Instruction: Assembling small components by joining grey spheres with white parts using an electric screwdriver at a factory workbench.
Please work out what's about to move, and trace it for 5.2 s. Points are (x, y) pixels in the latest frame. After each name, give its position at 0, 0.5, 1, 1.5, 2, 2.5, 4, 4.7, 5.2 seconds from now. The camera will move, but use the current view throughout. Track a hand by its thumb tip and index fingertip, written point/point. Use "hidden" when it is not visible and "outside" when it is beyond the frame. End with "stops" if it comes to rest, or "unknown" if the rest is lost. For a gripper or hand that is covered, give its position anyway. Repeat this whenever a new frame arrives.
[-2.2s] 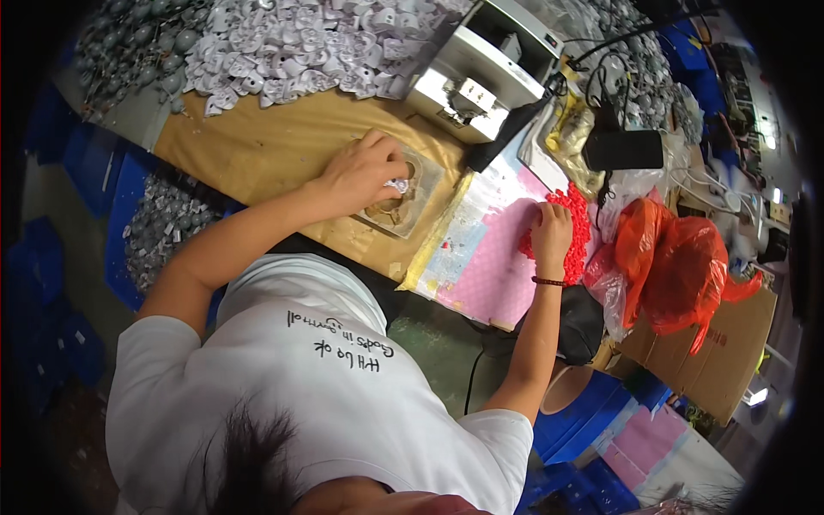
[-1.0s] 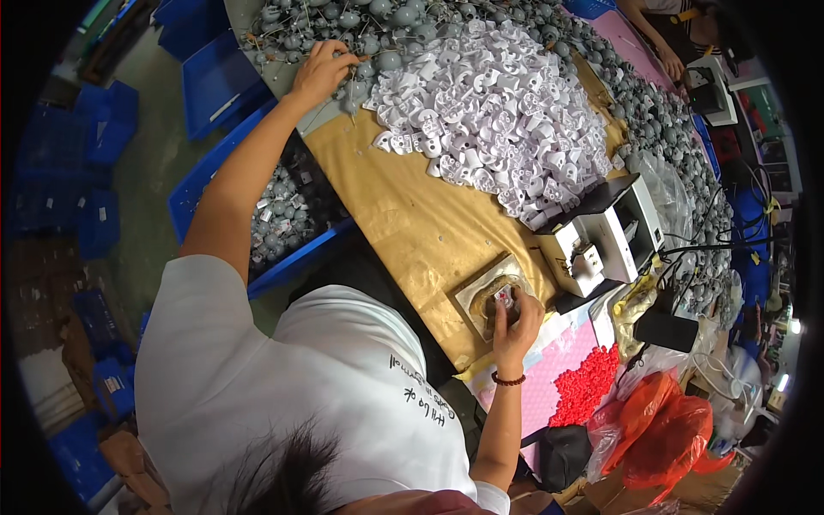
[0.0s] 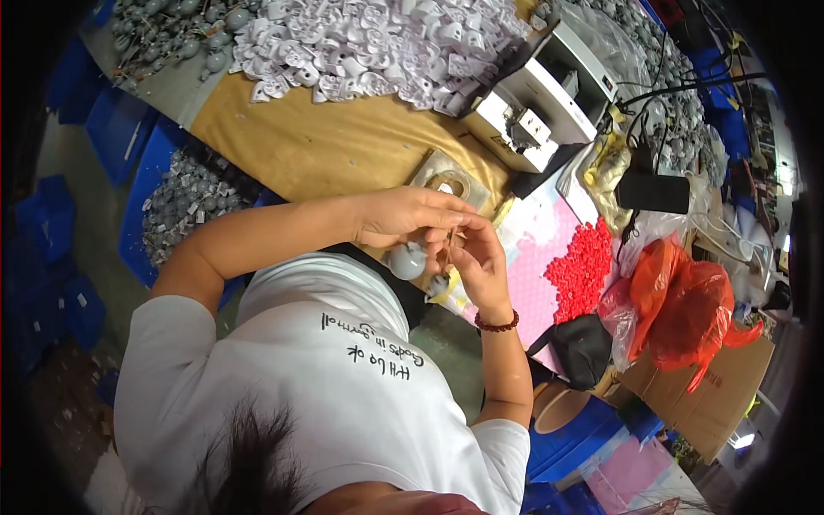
grey spheres on cord: (409, 260) (404, 219) (419, 216) (425, 215) (424, 214) (429, 217) (475, 200) (457, 191) (458, 191)
left hand: (461, 219)/(477, 221) (413, 235)/(422, 214) (410, 228)/(421, 211) (412, 223)/(421, 210) (406, 216)/(417, 206) (409, 217)/(423, 203) (421, 212)/(438, 202) (434, 205)/(448, 189) (437, 205)/(451, 192)
right hand: (447, 252)/(452, 220) (451, 219)/(448, 201) (448, 224)/(445, 198) (447, 227)/(447, 202) (445, 222)/(448, 211) (447, 224)/(449, 210) (478, 208)/(482, 189) (445, 201)/(467, 185) (454, 200)/(472, 178)

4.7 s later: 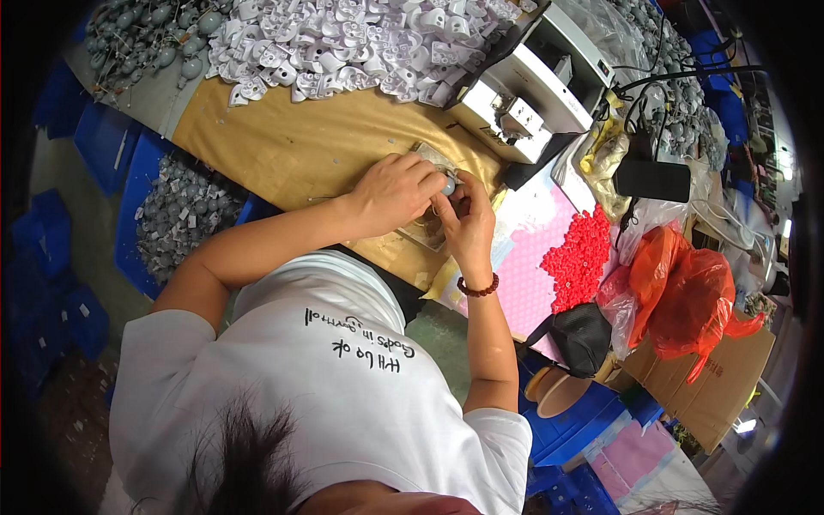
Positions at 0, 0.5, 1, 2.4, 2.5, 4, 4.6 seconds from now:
black electric screwdriver: (543, 153) (543, 153) (581, 148) (557, 212) (558, 211) (553, 147) (553, 147)
grey spheres on cord: (447, 185) (448, 185) (445, 186) hidden hidden (444, 188) (435, 201)
right hand: (434, 196)/(458, 179) (445, 195)/(462, 171) (568, 146)/(581, 148) (494, 187)/(565, 150) (495, 187)/(563, 150) (514, 177)/(522, 165) (494, 177)/(486, 174)

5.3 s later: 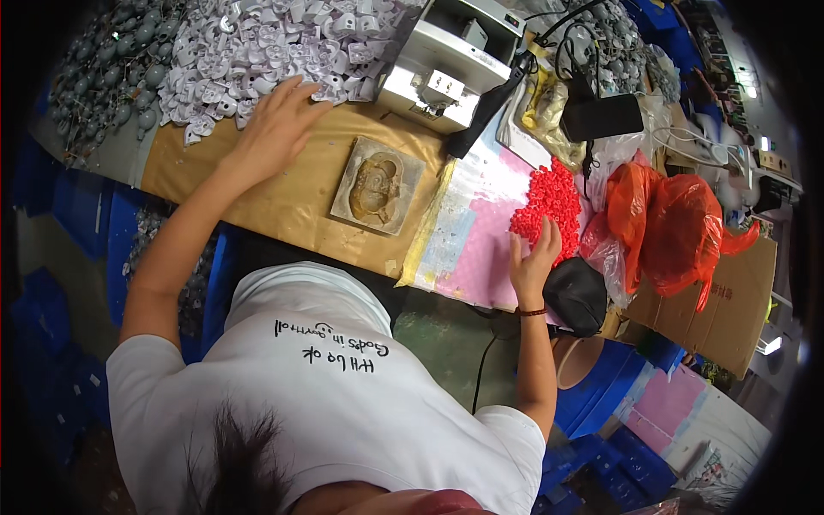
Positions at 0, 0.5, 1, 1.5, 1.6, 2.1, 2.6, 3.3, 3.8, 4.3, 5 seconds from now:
white plastic housing: hidden hidden (335, 107) (317, 172) (315, 175) (379, 187) (372, 178) (377, 181) (377, 181) (377, 181) (376, 174)
grey spheres on cord: hidden hidden hidden hidden hidden hidden hidden hidden (237, 24) (347, 228) (371, 211)
left hand: (302, 134)/(323, 105) (326, 112)/(347, 83) (325, 117)/(330, 109) (306, 191)/(314, 179) (302, 192)/(309, 180) (374, 198)/(381, 180) (331, 158)/(335, 128) (194, 17)/(181, 18) outside (376, 206)/(381, 216) (359, 224)/(369, 204)
right hand: (514, 238)/(542, 221) (501, 188)/(519, 181) (505, 180)/(512, 175) (478, 158)/(484, 151) (488, 163)/(493, 156) (438, 181)/(439, 170) (385, 193)/(384, 186) (437, 180)/(439, 170) (446, 164)/(449, 153) (396, 206)/(393, 192) (390, 200)/(379, 177)

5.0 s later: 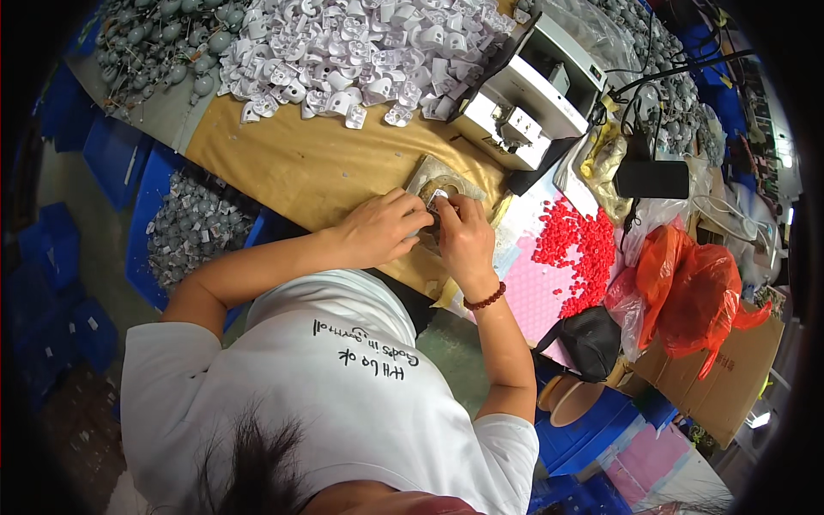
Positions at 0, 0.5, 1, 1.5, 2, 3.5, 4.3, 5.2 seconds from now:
black electric screwdriver: (548, 154) (548, 154) (548, 154) (548, 154) (548, 154) (602, 105) (550, 224) (582, 194)
grey spheres on cord: (426, 232) (435, 233) (476, 244) (469, 212) (451, 195) (452, 197) hidden (452, 195)
left hand: (411, 242)/(427, 225) (414, 221)/(438, 204) (421, 218)/(438, 207) (418, 217)/(436, 206) (417, 217)/(434, 206) (436, 210)/(446, 195) (437, 208)/(446, 195) (436, 207)/(446, 186)
right hand: (445, 224)/(440, 200) (453, 232)/(448, 208) (471, 247)/(479, 227) (469, 222)/(477, 195) (444, 206)/(463, 186) (559, 86)/(594, 72) (468, 200)/(506, 174) (530, 174)/(546, 169)

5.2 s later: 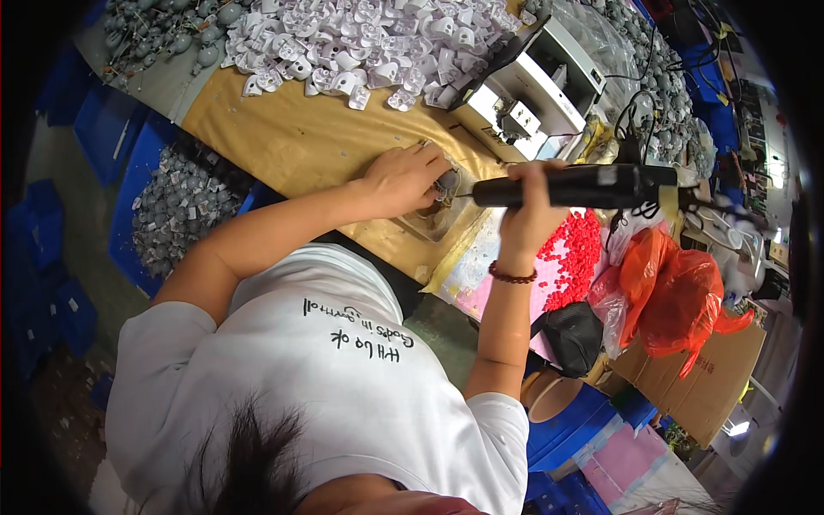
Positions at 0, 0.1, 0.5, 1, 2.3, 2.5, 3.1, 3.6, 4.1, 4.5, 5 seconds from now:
black electric screwdriver: (577, 187) (596, 182) (542, 153) stops
white plastic housing: (438, 192) (440, 192) (438, 193) (419, 191) hidden hidden hidden hidden hidden hidden hidden
grey spheres on cord: (448, 182) (449, 180) (448, 186) (427, 185) hidden hidden hidden hidden hidden hidden hidden
white plastic housing: hidden hidden hidden hidden (364, 153) (419, 193) (438, 190) stops
small red plastic piece: hidden hidden hidden hidden (522, 245) (520, 243) hidden hidden (436, 190) stops
grey spheres on cord: hidden hidden hidden hidden hidden hidden hidden (206, 54) (217, 47) (207, 34) outside
grey sphere: hidden hidden hidden hidden hidden hidden hidden hidden hidden (225, 13) outside
left hand: (431, 193)/(443, 173) (432, 193)/(444, 173) (430, 198)/(444, 181) (404, 195)/(419, 179) (352, 161)/(361, 153) (405, 200)/(414, 189) (429, 200)/(446, 179) (267, 79)/(267, 62) (220, 29)/(215, 32) (205, 5)/(214, 4) outside
right hand: (527, 165)/(543, 161) (564, 165)/(569, 165) (474, 183)/(479, 177) (483, 160)/(476, 155) (521, 254)/(523, 252) (517, 252)/(519, 252) (472, 214)/(474, 206) (439, 203)/(440, 193) (466, 199)/(476, 184) (467, 198)/(470, 188) (465, 199)/(465, 193)

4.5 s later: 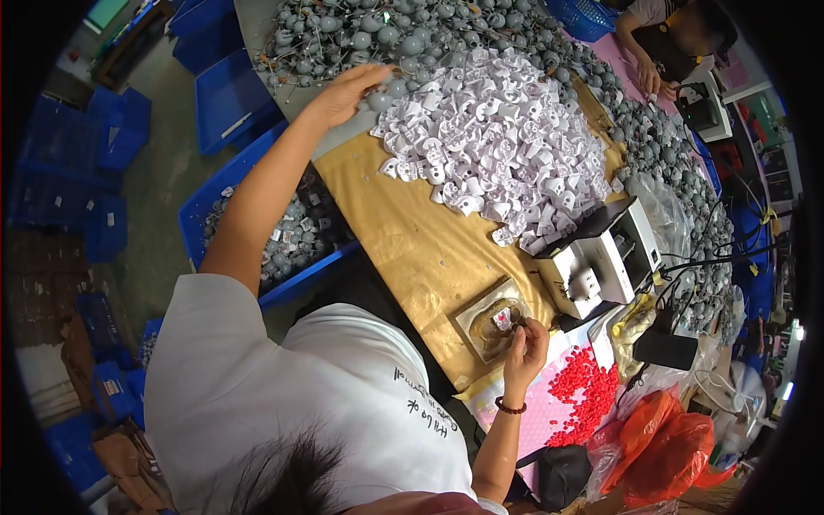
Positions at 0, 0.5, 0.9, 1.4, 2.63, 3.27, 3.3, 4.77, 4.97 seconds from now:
grey spheres on cord: (379, 100) (518, 142) (523, 219) (488, 318) (480, 292) (506, 320) (507, 320) (517, 315) (515, 313)
grey sphere: (397, 89) (535, 98) (500, 135) (461, 180) stops
left hand: (386, 71)/(390, 73) (533, 111)/(537, 116) (555, 216)/(546, 220) (510, 317)/(504, 326) (479, 324)/(503, 317) (480, 322)/(501, 317) (480, 322)/(501, 317) (491, 323)/(512, 310) (485, 321)/(506, 310)
right hand: (522, 332)/(527, 324) (520, 332)/(521, 327) (522, 335)/(528, 328) (518, 334)/(523, 323) (507, 344)/(510, 326) (527, 348)/(542, 343) (527, 346)/(543, 341) (507, 322)/(519, 313) (506, 322)/(519, 311)

